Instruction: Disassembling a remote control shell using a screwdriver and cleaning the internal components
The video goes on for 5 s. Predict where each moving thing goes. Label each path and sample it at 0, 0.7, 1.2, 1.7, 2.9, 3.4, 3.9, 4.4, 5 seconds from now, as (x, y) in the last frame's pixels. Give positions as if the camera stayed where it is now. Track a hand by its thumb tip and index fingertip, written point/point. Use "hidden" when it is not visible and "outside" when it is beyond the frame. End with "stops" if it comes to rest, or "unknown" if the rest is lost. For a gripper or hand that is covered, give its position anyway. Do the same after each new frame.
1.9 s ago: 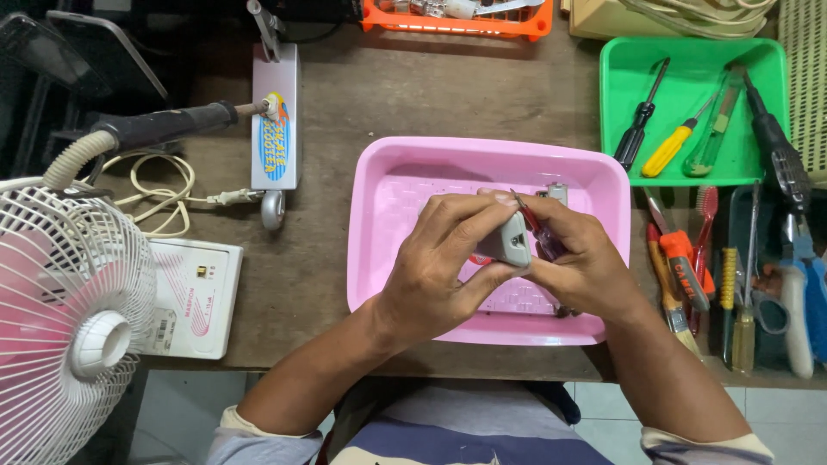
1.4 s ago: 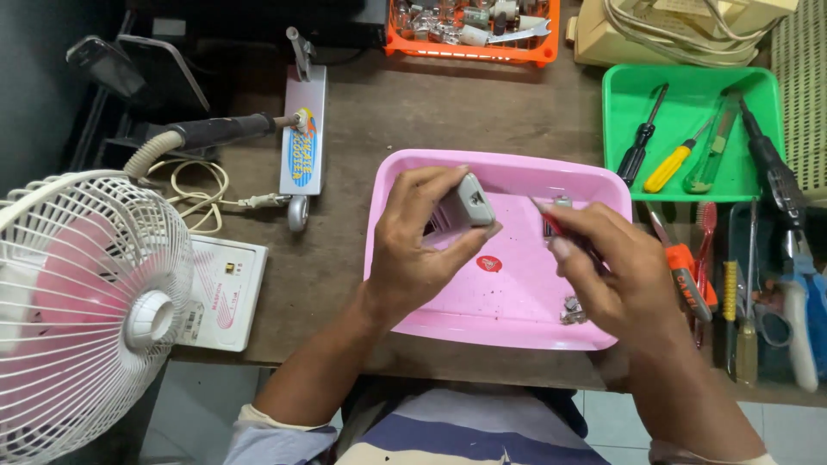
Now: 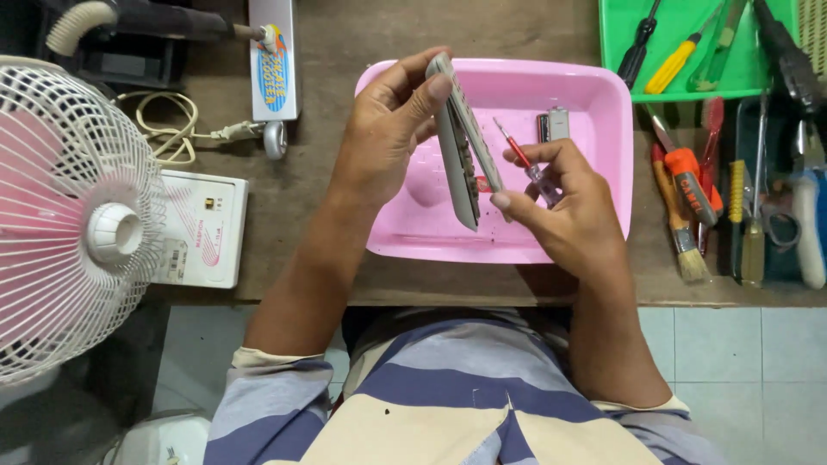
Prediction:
gray remote control: (463, 142) (462, 141) (452, 132) (463, 144) (529, 134) (530, 132) (526, 130) (520, 126) (510, 123)
red tester screwdriver with clear handle: (532, 171) (541, 156) (533, 245) (558, 212) (624, 142) (622, 137) (611, 135) (591, 167) (577, 139)
left hand: (442, 80)/(448, 53) (425, 66)/(452, 66) (402, 50)/(438, 63) (425, 65)/(441, 77) (445, 85)/(471, 86) (449, 93)/(468, 81) (441, 83)/(458, 98) (437, 75)/(447, 100) (464, 101)/(443, 79)
right hand: (495, 196)/(519, 163) (531, 175)/(541, 160) (524, 251)/(516, 225) (506, 228)/(541, 201) (600, 170)/(598, 159) (603, 170)/(591, 143) (600, 163)/(584, 170) (596, 160)/(575, 168) (577, 160)/(564, 149)

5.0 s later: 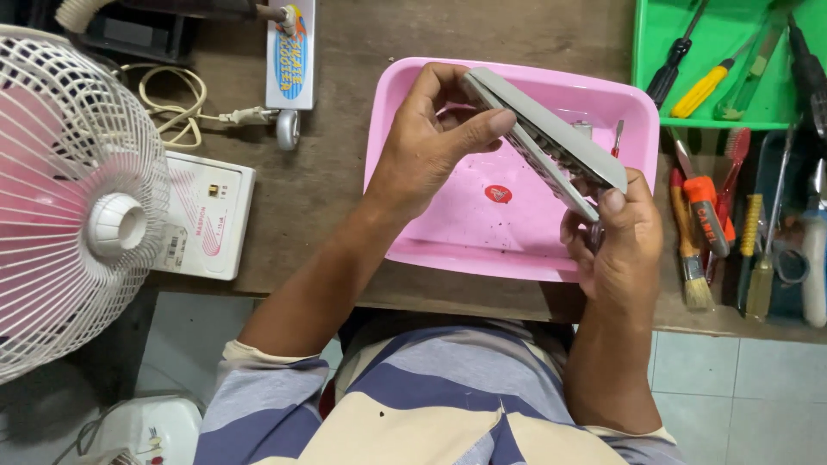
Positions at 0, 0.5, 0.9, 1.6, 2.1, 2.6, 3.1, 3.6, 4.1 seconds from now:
gray remote control: (545, 142) (489, 124) (511, 135) (515, 144) (519, 144) (514, 146) (513, 153) (517, 160) (516, 159)
red tester screwdriver with clear handle: (611, 165) (605, 181) (580, 214) (574, 226) (573, 222) (559, 228) stops
left hand: (504, 118)/(480, 89) (499, 130)/(482, 61) (512, 168)/(519, 90) (529, 165)/(522, 103) (537, 166)/(521, 105) (529, 161)/(518, 110) (521, 160)/(520, 119) (529, 168)/(523, 125) (530, 167)/(522, 125)
right hand: (611, 189)/(593, 171) (601, 192)/(598, 157) (578, 235)/(578, 183) (574, 247)/(573, 190) (572, 239)/(570, 183) (549, 245)/(554, 192) (550, 248)/(551, 197) (567, 252)/(547, 203) (567, 252)/(551, 203)

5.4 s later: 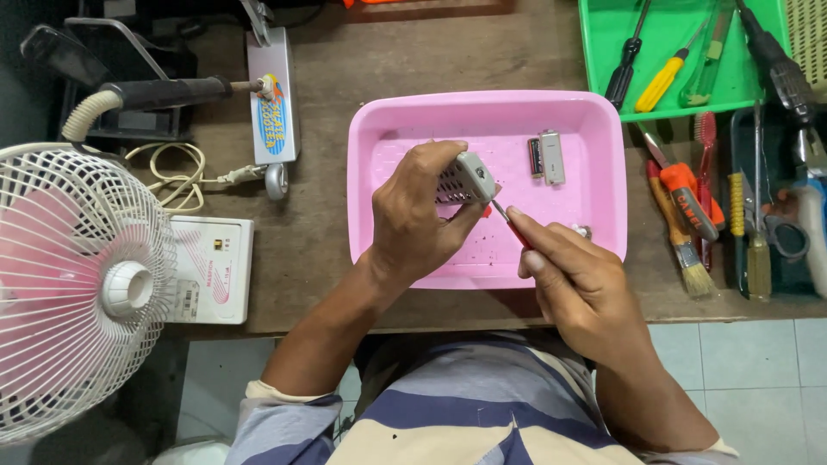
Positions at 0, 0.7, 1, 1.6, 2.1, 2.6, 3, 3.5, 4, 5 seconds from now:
gray remote control: (465, 180) (464, 179) (465, 179) (469, 179) (463, 162) (496, 169) (458, 172) (439, 175) (425, 177) (436, 180)
red tester screwdriver with clear handle: (521, 236) (523, 232) (523, 231) (534, 228) (558, 213) (573, 223) (533, 246) (552, 245) (535, 254) (511, 252)
left hand: (490, 189)/(460, 150) (476, 185)/(463, 151) (470, 183)/(465, 152) (480, 187)/(470, 153) (502, 204)/(518, 184) (496, 221)/(441, 154) (483, 212)/(492, 187) (439, 199)/(472, 179) (414, 197)/(462, 180) (421, 193)/(468, 185)
right hand: (529, 258)/(512, 214) (527, 252)/(509, 207) (526, 254)/(509, 207) (541, 250)/(516, 204) (504, 232)/(531, 190) (534, 221)/(557, 204) (494, 239)/(520, 218) (529, 254)/(541, 227) (529, 265)/(533, 237) (512, 264)/(505, 245)

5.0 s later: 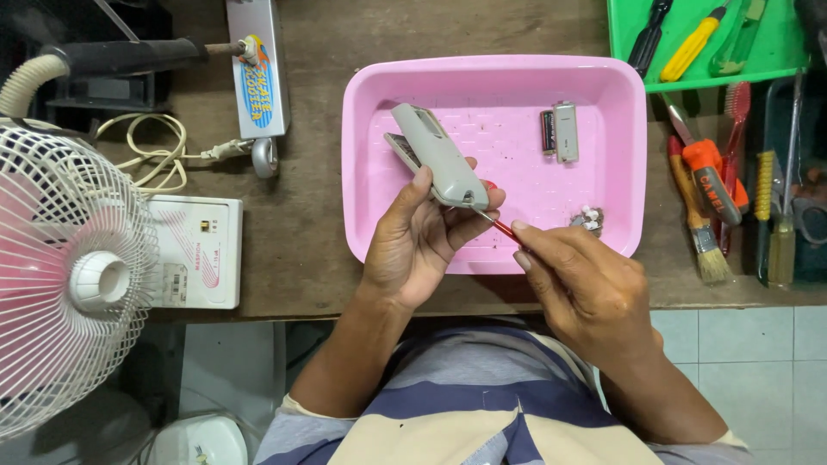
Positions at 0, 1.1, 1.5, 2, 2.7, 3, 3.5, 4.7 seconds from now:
gray remote control: (438, 158) (398, 142) (388, 136) (390, 145) (397, 141) (400, 140) (402, 140) (413, 133)
red tester screwdriver with clear handle: (519, 240) (518, 238) (546, 240) (575, 263) (561, 278) (549, 281) (556, 271) (550, 276)
left hand: (422, 173)/(473, 163) (440, 184)/(432, 159) (443, 177)/(417, 139) (453, 189)/(416, 144) (460, 188)/(424, 156) (465, 192)/(429, 162) (468, 190)/(431, 169) (467, 184)/(433, 162)
right hand: (521, 253)/(514, 232) (527, 253)/(516, 233) (569, 250)/(530, 239) (531, 270)/(556, 230) (527, 271)/(521, 244) (518, 272)/(510, 246) (519, 260)/(509, 240) (518, 266)/(511, 248)

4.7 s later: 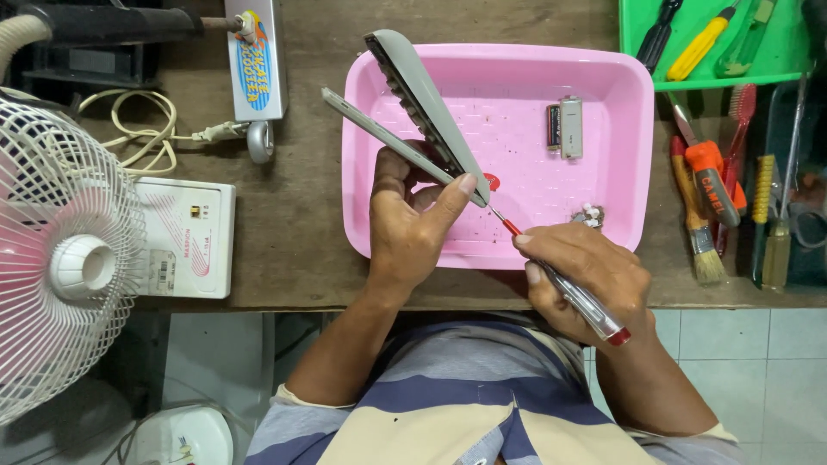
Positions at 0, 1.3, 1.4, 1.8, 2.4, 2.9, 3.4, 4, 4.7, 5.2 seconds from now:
gray remote control: (421, 123) (413, 124) (413, 123) (417, 124) (394, 119) (401, 124) (415, 124) (421, 127) (424, 127) (429, 133)
red tester screwdriver with clear handle: (558, 275) (585, 263) (579, 271) (566, 269) (614, 252) (544, 248) (536, 240) (530, 245) (532, 242) (537, 245)
left hand: (476, 178)/(440, 154) (474, 180)/(436, 157) (474, 179)/(436, 157) (478, 182)/(437, 160) (432, 160)/(429, 150) (404, 157)/(433, 144) (391, 154)/(434, 130) (384, 158)/(444, 139) (401, 167)/(449, 149) (410, 175)/(448, 155)
right hand: (526, 264)/(520, 245) (543, 246)/(542, 227) (536, 256)/(535, 235) (529, 253)/(525, 237) (583, 238)/(583, 212) (503, 318)/(535, 217) (539, 261)/(536, 225) (549, 265)/(538, 230) (551, 260)/(538, 232) (566, 249)/(531, 233)

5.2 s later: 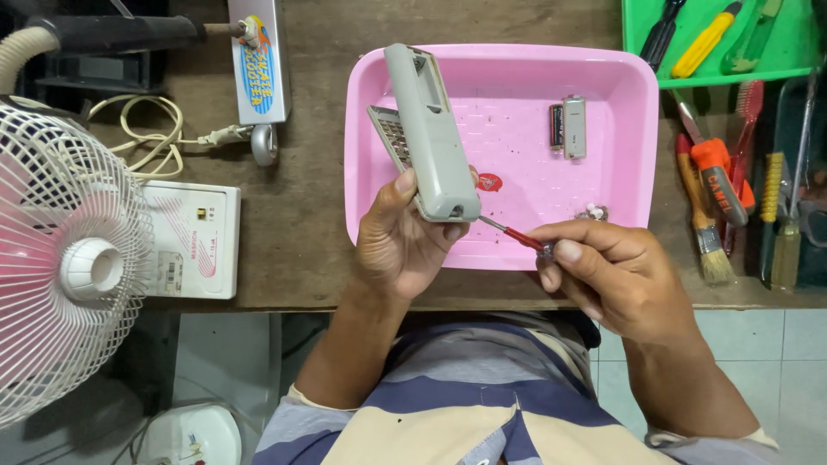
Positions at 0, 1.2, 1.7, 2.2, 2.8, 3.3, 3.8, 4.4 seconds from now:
gray remote control: (429, 134) (416, 137) (420, 135) (421, 136) (416, 136) (421, 139) (436, 147) (469, 162)
red tester screwdriver with clear handle: (538, 245) (542, 238) (543, 239) (533, 235) (529, 242) (525, 238) (572, 225) (544, 206)
left hand: (410, 177)/(448, 156) (420, 183)/(450, 175) (420, 175)/(447, 160) (423, 172)/(452, 156) (431, 168)/(452, 162) (433, 170)/(455, 161) (439, 175)/(466, 173) (475, 181)/(504, 183)
right hand: (566, 249)/(531, 233) (559, 239)/(533, 228) (554, 249)/(536, 226) (543, 251)/(535, 225) (538, 254)/(524, 230) (531, 249)/(518, 225) (547, 233)/(564, 214) (516, 213)/(535, 186)

